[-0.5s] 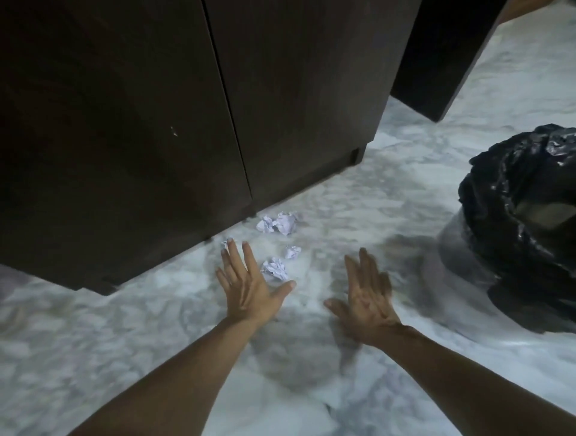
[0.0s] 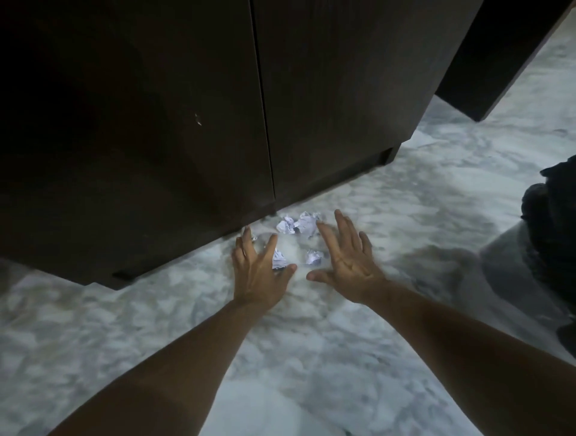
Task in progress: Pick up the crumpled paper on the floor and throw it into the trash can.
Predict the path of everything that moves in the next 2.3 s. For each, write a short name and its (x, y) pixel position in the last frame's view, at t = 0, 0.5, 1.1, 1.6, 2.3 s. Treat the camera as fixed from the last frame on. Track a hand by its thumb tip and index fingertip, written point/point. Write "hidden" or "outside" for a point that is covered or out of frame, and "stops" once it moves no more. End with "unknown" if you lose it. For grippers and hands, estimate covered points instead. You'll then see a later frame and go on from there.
crumpled white paper wad: (279, 261) (238, 250) (247, 286) (295, 309) outside
bunch of crumpled white paper: (301, 225) (286, 222) (351, 256) (471, 256) outside
left hand: (296, 263)/(274, 235) (254, 270)/(248, 253) (260, 293)/(260, 298) (297, 307)/(294, 310) outside
right hand: (303, 272)/(320, 218) (282, 256)/(277, 217) (333, 273)/(337, 260) (365, 298)/(364, 292) outside

